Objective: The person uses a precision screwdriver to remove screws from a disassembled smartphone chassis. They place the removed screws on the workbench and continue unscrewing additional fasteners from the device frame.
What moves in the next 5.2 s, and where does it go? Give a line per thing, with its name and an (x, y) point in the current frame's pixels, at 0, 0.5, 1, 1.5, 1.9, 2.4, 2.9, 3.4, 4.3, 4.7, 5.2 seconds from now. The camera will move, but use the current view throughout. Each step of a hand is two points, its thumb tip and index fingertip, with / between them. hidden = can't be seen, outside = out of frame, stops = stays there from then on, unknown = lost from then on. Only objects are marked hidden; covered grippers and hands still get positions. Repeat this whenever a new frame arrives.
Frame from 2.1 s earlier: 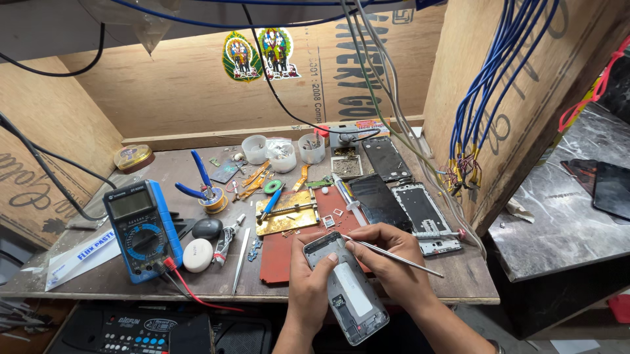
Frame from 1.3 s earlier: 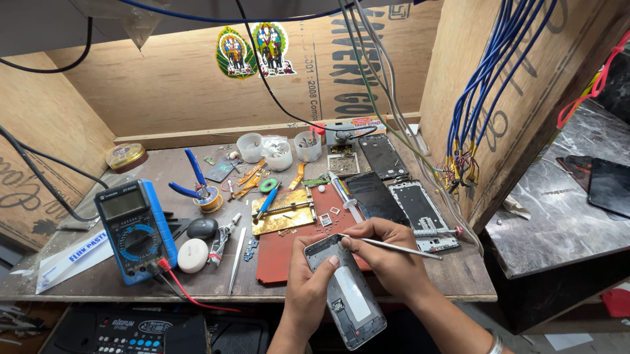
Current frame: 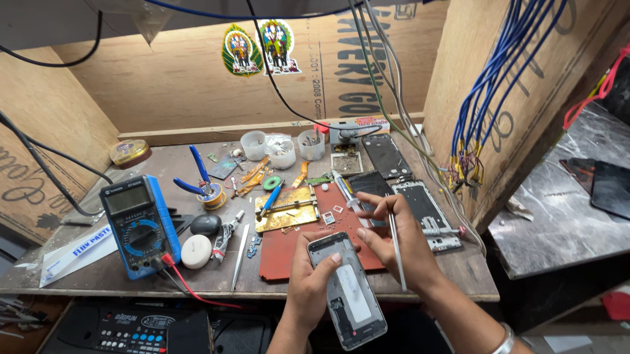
long metal tweezers: (396, 244) (382, 267) (408, 252) (405, 251) (403, 246) (389, 235) (402, 242) (396, 230) (395, 231) (412, 226) (404, 216)
left hand: (337, 255)/(331, 236) (342, 257)/(334, 240) (333, 252)/(332, 229) (342, 253)/(342, 236) (344, 254)/(343, 241) (341, 254)/(339, 239) (340, 254)/(339, 239) (343, 257)/(341, 242) (343, 256)/(340, 243) (340, 252)/(339, 237) (342, 257)/(324, 215)
right hand: (362, 230)/(379, 219) (350, 235)/(366, 233) (377, 226)/(391, 227) (363, 241)/(360, 233) (362, 240)/(365, 235) (361, 240)/(362, 237) (362, 240)/(364, 238) (358, 240)/(361, 236) (356, 239)/(359, 234) (376, 224)/(375, 220) (368, 207)/(353, 205)

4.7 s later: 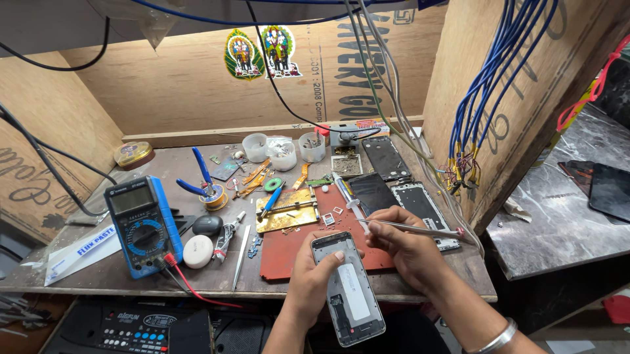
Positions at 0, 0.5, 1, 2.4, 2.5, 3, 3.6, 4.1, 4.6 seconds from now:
long metal tweezers: (411, 228) (404, 218) (393, 247) (399, 253) (392, 256) (389, 258) (395, 259) (389, 267) (390, 268)
left hand: (340, 254)/(340, 239) (342, 258)/(324, 217) (343, 260)/(324, 215) (348, 257)/(349, 240) stops
right hand: (376, 226)/(375, 222) (367, 208)/(353, 207) (355, 216)/(365, 221) (365, 245)/(367, 234) (358, 252)/(359, 246) (352, 254)/(353, 251) (354, 252)/(357, 255) (350, 255)/(355, 258) (350, 259)/(365, 265)

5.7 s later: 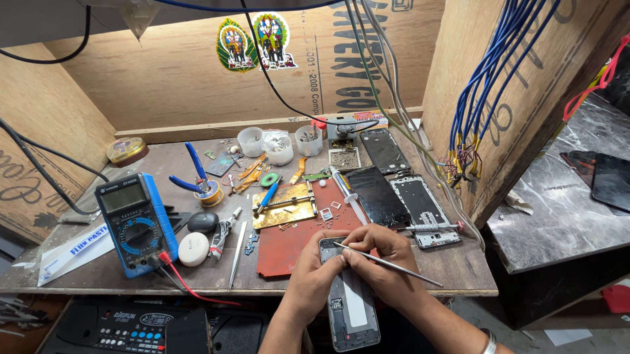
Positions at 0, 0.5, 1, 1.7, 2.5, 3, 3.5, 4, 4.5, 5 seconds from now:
long metal tweezers: (389, 264) (392, 262) (391, 261) (384, 258) (386, 259) (388, 259) (389, 255) (383, 261) (404, 253) (382, 239)
left hand: (345, 255)/(348, 239) (346, 254)/(349, 236) (345, 255)/(348, 237) (344, 255)/(347, 238) (344, 256)/(347, 239) (345, 255)/(348, 237) (344, 256)/(348, 239) (345, 255)/(347, 239) (345, 257)/(338, 218) (346, 258)/(330, 209)
right hand: (346, 253)/(361, 258) (350, 252)/(360, 258) (348, 252)/(358, 257) (344, 252)/(349, 255) (345, 252)/(356, 259) (348, 252)/(353, 254) (350, 250)/(350, 249) (343, 252)/(355, 258) (363, 230)/(352, 221) (335, 239)/(344, 225)

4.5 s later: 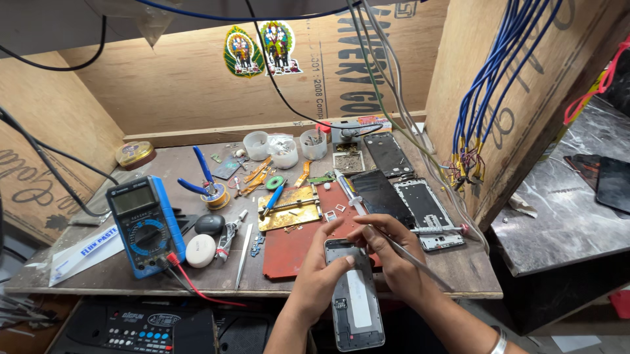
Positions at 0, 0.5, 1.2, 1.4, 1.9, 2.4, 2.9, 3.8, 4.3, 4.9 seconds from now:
gray smartphone chassis with white label: (354, 294) (356, 292) (355, 290) (354, 289) (354, 282) (348, 266) (355, 280) (359, 287) (359, 288) (351, 284)
long metal tweezers: (408, 256) (387, 242) (413, 249) (455, 268) (480, 294) (478, 286) (462, 277) (413, 264) (413, 265) (439, 262)
left hand: (350, 259)/(343, 221) (350, 260)/(334, 213) (348, 257)/(331, 215) (349, 253)/(331, 211) (345, 249)/(333, 214) (317, 235)/(321, 214) (342, 251)/(342, 224) (351, 257)/(348, 229) (347, 255)/(344, 233) (331, 249)/(334, 227)
right hand: (367, 233)/(357, 224) (340, 242)/(348, 228) (368, 212)/(377, 226) (395, 251)/(413, 247) (437, 240)/(408, 249) (444, 242)/(427, 241) (419, 242)/(418, 239) (367, 247)/(371, 243) (368, 250)/(373, 249) (398, 227)/(386, 220)

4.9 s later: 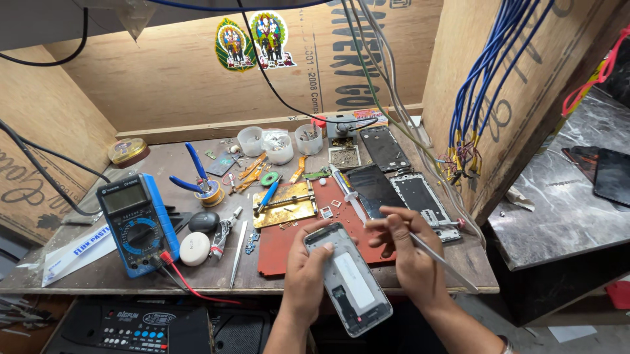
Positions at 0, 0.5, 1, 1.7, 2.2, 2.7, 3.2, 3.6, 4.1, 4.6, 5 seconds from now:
gray smartphone chassis with white label: (348, 279) (350, 273) (335, 255) (300, 219) (345, 266) (353, 277) (340, 266) (329, 256) (334, 260) (342, 271) (343, 272)
long metal tweezers: (436, 257) (408, 261) (428, 246) (429, 241) (432, 266) (408, 268) (427, 285) (426, 250) (425, 214) (410, 186) (423, 194)
precision screwdriver with pink cap: (439, 224) (439, 224) (439, 224) (439, 224) (439, 224) (439, 224) (439, 224) (439, 224) (439, 224) (429, 227) (422, 229)
left hand: (328, 245)/(330, 222) (320, 232)/(329, 220) (303, 222)/(308, 207) (268, 221)/(249, 194) (320, 262)/(322, 245) (330, 281)/(333, 266) (314, 256)/(311, 247) (301, 231)/(295, 234) (305, 234)/(299, 239) (309, 249)/(306, 251) (314, 259)/(308, 255)
right hand: (395, 221)/(382, 215) (355, 241)/(368, 233) (397, 208)/(415, 205) (405, 205)/(420, 205) (408, 230)/(421, 233) (391, 257)/(404, 263) (402, 237)/(385, 233) (403, 242)/(399, 246) (441, 232)/(438, 215) (442, 210)/(431, 198) (445, 248)/(437, 234)

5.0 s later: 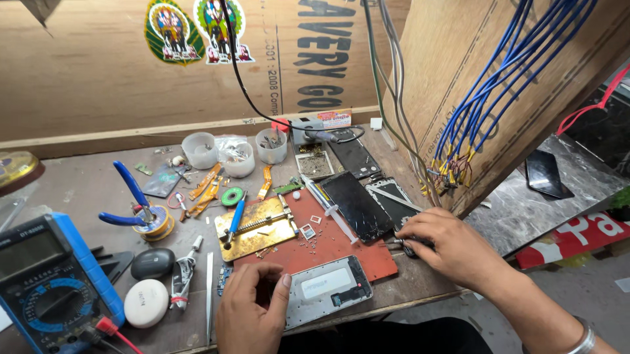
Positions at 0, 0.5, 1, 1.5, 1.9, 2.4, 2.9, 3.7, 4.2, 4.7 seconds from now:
precision screwdriver with pink cap: (411, 241) (427, 226) (404, 218) (371, 220) (361, 212) (358, 213) (358, 213) (360, 216) (388, 240) (384, 243)
left hand: (285, 277)/(275, 273) (291, 283)/(277, 271) (268, 271)/(270, 281) (273, 246)/(267, 242) (269, 236)/(264, 233) (273, 239)/(266, 239) (273, 240)/(265, 240) (273, 241)/(266, 241) (277, 249)/(268, 244) (280, 255)/(271, 247)
right hand: (410, 247)/(401, 234) (433, 222)/(428, 214) (399, 225)/(386, 219) (357, 216)/(392, 167) (349, 210)/(370, 165) (345, 209)/(363, 167) (345, 210)/(363, 168) (347, 213)/(367, 168) (370, 232)/(384, 189) (372, 235)/(380, 189)

